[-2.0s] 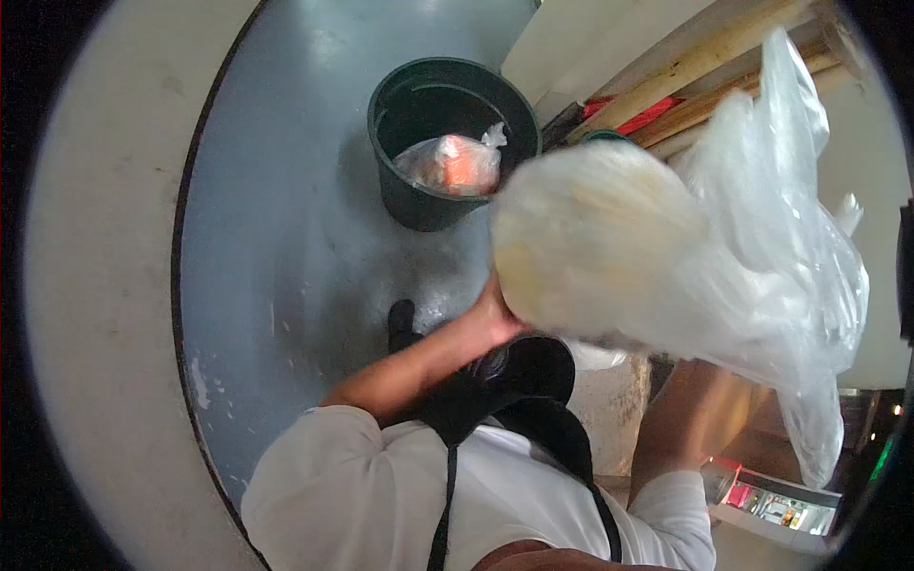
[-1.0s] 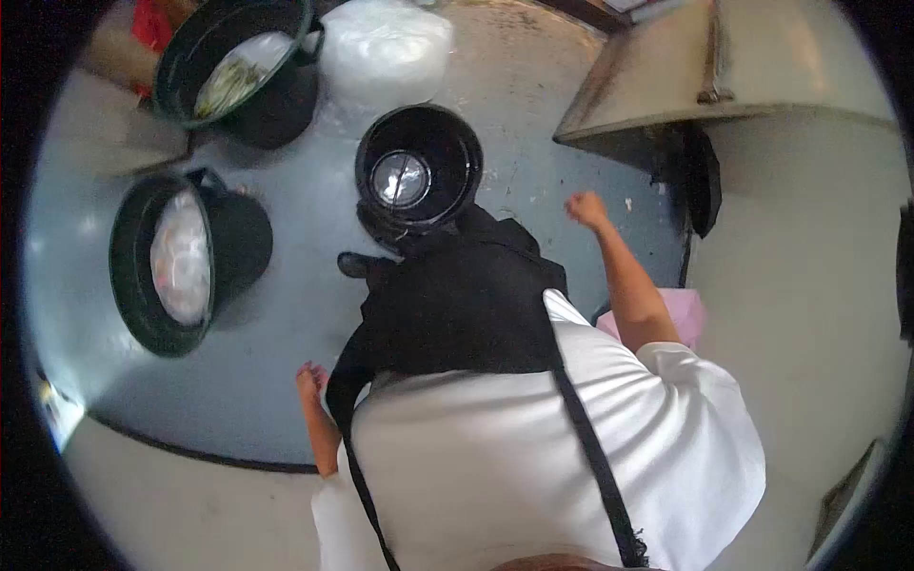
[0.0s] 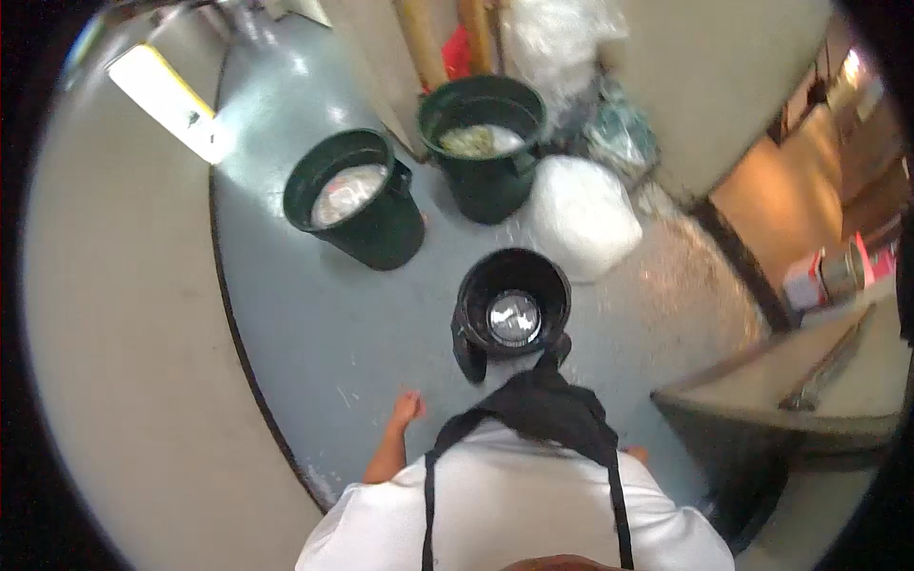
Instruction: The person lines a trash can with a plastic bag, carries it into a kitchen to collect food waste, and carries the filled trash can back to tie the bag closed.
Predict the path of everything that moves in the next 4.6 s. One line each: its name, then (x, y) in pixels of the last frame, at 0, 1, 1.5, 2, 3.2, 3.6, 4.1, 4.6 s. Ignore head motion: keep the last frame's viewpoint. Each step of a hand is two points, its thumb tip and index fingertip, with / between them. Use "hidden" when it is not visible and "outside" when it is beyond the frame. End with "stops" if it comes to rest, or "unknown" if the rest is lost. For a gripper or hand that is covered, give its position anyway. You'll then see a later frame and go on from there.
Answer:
large white sack of plastic bags: (583, 216) (583, 216) (585, 213) (642, 233) (583, 194) (583, 187) (626, 170) (626, 170)
clear plastic bag: hidden hidden hidden hidden hidden (595, 182) (679, 66) (647, 197)
left hand: (419, 392)/(420, 402) (461, 392)/(462, 393) (566, 241)/(565, 241) (614, 219)/(611, 222) (601, 229)/(600, 225) (590, 238)/(587, 237) (606, 204)/(600, 196) (589, 234)/(599, 225)
right hand: (623, 448)/(625, 451) (601, 269)/(604, 249) (610, 204)/(606, 204) (677, 244)/(678, 242) (587, 188)/(583, 174) (605, 176)/(609, 178) (696, 35)/(692, 42) (684, 287)/(668, 271)

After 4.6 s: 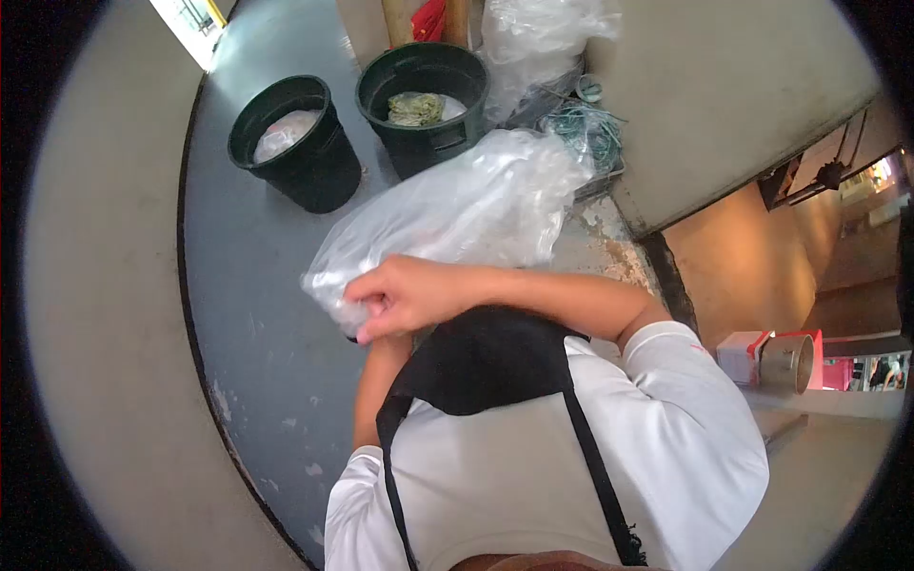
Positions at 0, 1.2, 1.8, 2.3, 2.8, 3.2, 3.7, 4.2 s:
clear plastic bag: (450, 214) (527, 248) (520, 272) (474, 242) (715, 276) (535, 398) (487, 529) (521, 544)
left hand: (401, 238)/(424, 231) (409, 222)/(425, 225) (445, 274)/(442, 251) (395, 174)/(419, 172) (374, 207)/(342, 150) (468, 440)/(464, 427) (422, 349)/(414, 345) (525, 472)/(541, 460)
right hand: (371, 337)/(371, 312) (593, 225)/(594, 195) (575, 317)/(574, 305) (541, 264)/(540, 259) (782, 336)/(785, 319) (514, 444)/(503, 438) outside outside

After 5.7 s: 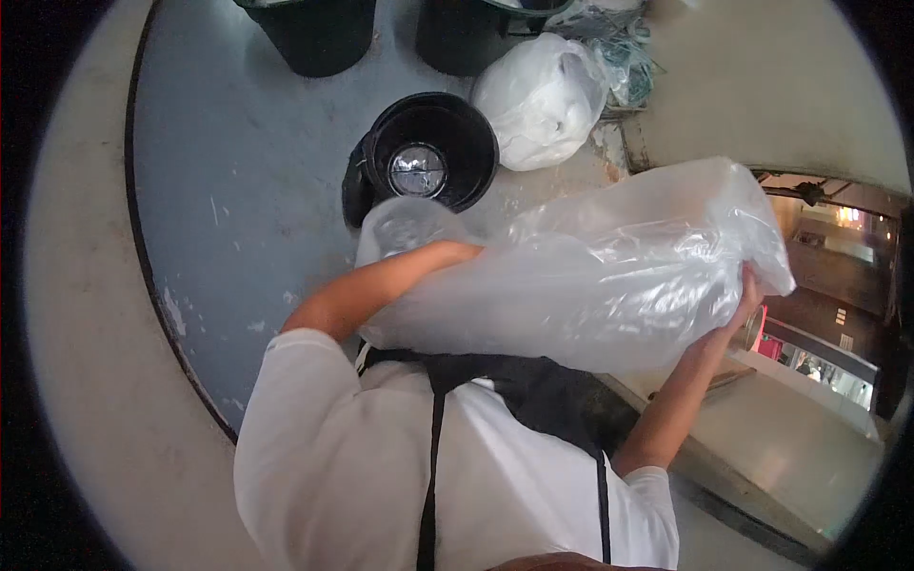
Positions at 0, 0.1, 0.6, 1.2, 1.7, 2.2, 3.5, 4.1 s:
clear plastic bag: (586, 278) (571, 257) (403, 214) (446, 182) (432, 186) (444, 128) (448, 147) (461, 135)
left hand: (515, 251)/(519, 265) (474, 233)/(484, 255) (340, 211)/(356, 222) (420, 159)/(431, 166) (394, 217)/(365, 207) (421, 116)/(407, 118) (348, 169)/(347, 171) (392, 116)/(383, 94)
right hand: (745, 266)/(742, 252) (722, 240)/(716, 230) (473, 134)/(467, 143) (456, 138)/(460, 126) (508, 151)/(497, 157) (456, 135)/(461, 127) (513, 111)/(522, 121) (511, 108)/(513, 97)

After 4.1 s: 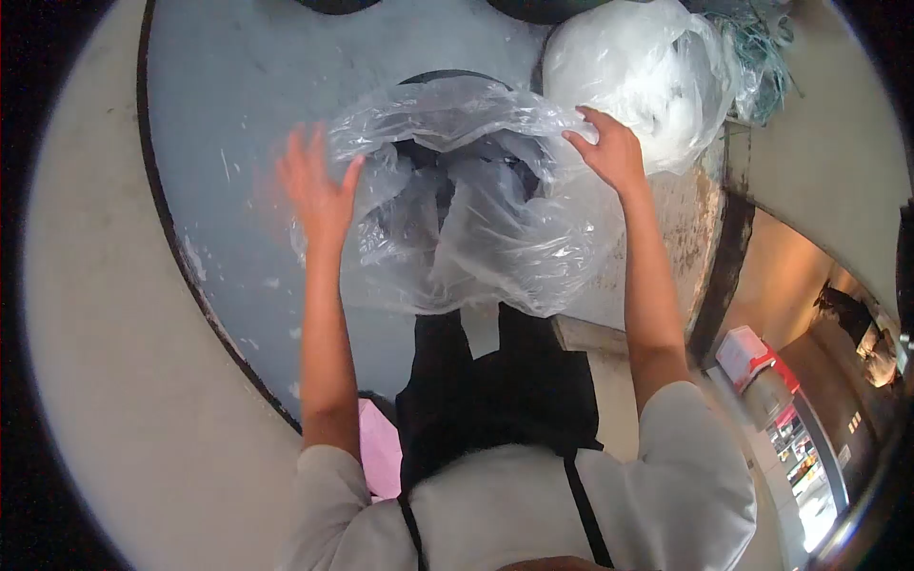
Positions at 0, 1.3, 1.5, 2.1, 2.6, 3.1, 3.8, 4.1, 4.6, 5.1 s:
clear plastic bag: (464, 193) (445, 194) (449, 190) (454, 204) (479, 164) (468, 157) (456, 161) (461, 161) (457, 165) (464, 150)
left hand: (341, 158)/(317, 125) (419, 286)/(432, 275) (399, 311)/(405, 309) (432, 337)/(425, 322) (488, 260)/(481, 255) (504, 262)/(504, 253) (458, 260)/(458, 260) (478, 241)/(479, 236) (466, 259)/(471, 250) (469, 239)/(476, 236)
right hand: (575, 132)/(583, 110) (585, 229)/(580, 234) (600, 232)/(596, 230) (562, 253)/(569, 238) (516, 247)/(522, 238) (475, 282)/(477, 275) (450, 249)/(449, 244) (448, 279)/(445, 269) (439, 262)/(439, 254) (423, 229)/(423, 222)

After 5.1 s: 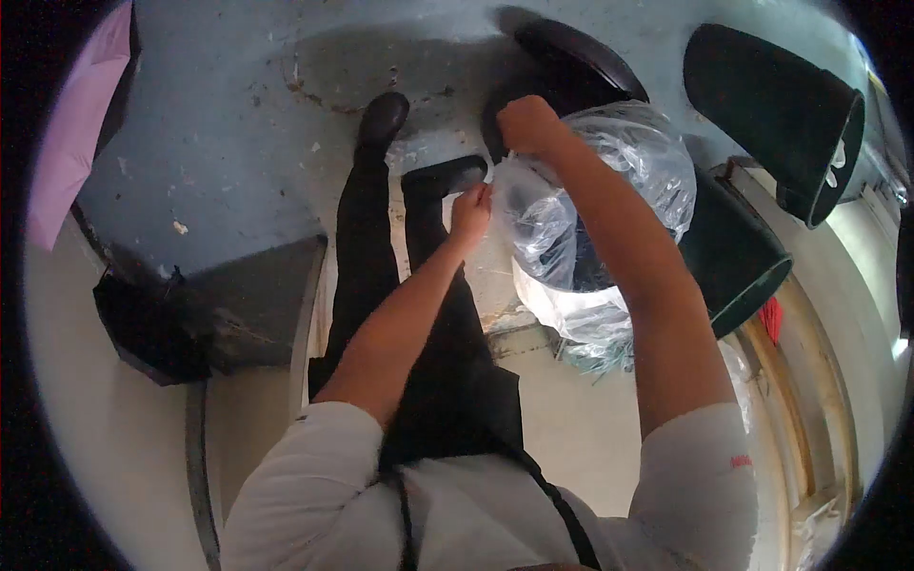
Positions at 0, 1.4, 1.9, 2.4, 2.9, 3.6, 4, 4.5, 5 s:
large white sack of plastic bags: (571, 308) (571, 308) (571, 308) (571, 308) (571, 308) (620, 331) (518, 210) stops
clear plastic bag: (600, 193) (585, 200) (592, 194) (599, 199) (623, 238) stops
clear plastic bag: hidden hidden hidden hidden hidden (611, 339) (661, 459) (630, 521) (635, 540)
left hand: (488, 189)/(488, 195) (484, 158)/(480, 167) (479, 170)/(477, 174) (473, 193)/(475, 195) (286, 145)/(286, 150) (499, 337)/(489, 324) (607, 385)/(601, 371) (665, 475)/(653, 465) (801, 485)/(798, 470)
right hand: (512, 137)/(514, 132) (479, 142)/(488, 147) (485, 154)/(492, 154) (501, 144)/(496, 137) (563, 304)/(563, 293) (615, 344)/(608, 342) (657, 471)/(656, 464) outside/(645, 570) (555, 555)/(551, 553)

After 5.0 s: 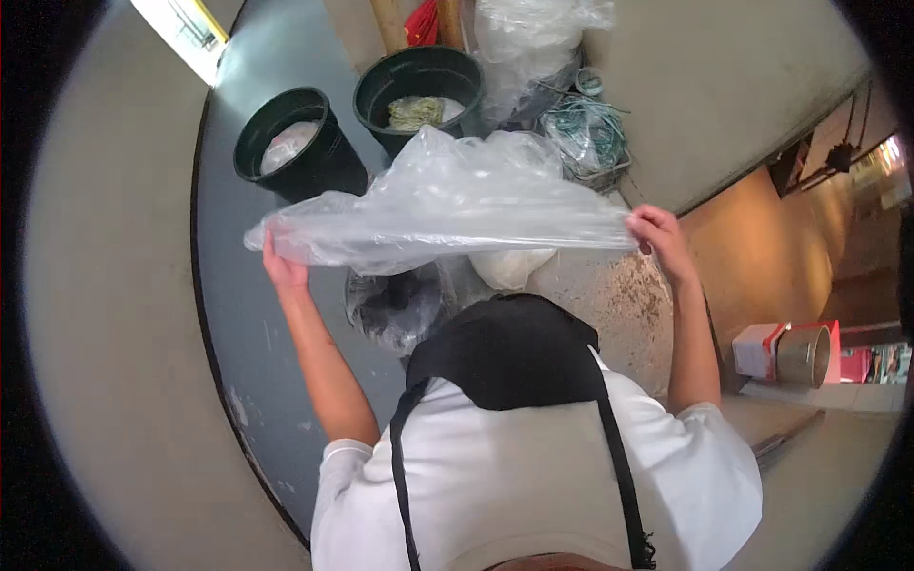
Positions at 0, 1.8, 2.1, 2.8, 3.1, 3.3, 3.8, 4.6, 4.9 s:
clear plastic bag: (450, 207) (629, 285) (622, 220) (548, 218) (421, 262) (347, 296) (328, 398) (410, 455) (395, 445)
left hand: (268, 231)/(278, 216) (465, 298)/(465, 288) (490, 64)/(498, 67) (437, 289)/(447, 284) (320, 309)/(326, 294) (282, 383)/(283, 371) (345, 510)/(340, 507) (332, 472)/(322, 463) (300, 515)/(293, 512)
right hand: (631, 221)/(631, 228) (605, 390)/(602, 388) (753, 220)/(751, 210) (456, 348)/(438, 320) (465, 338)/(451, 324) (568, 216)/(577, 207) (357, 277)/(350, 268) (439, 343)/(429, 352) (471, 351)/(465, 351)

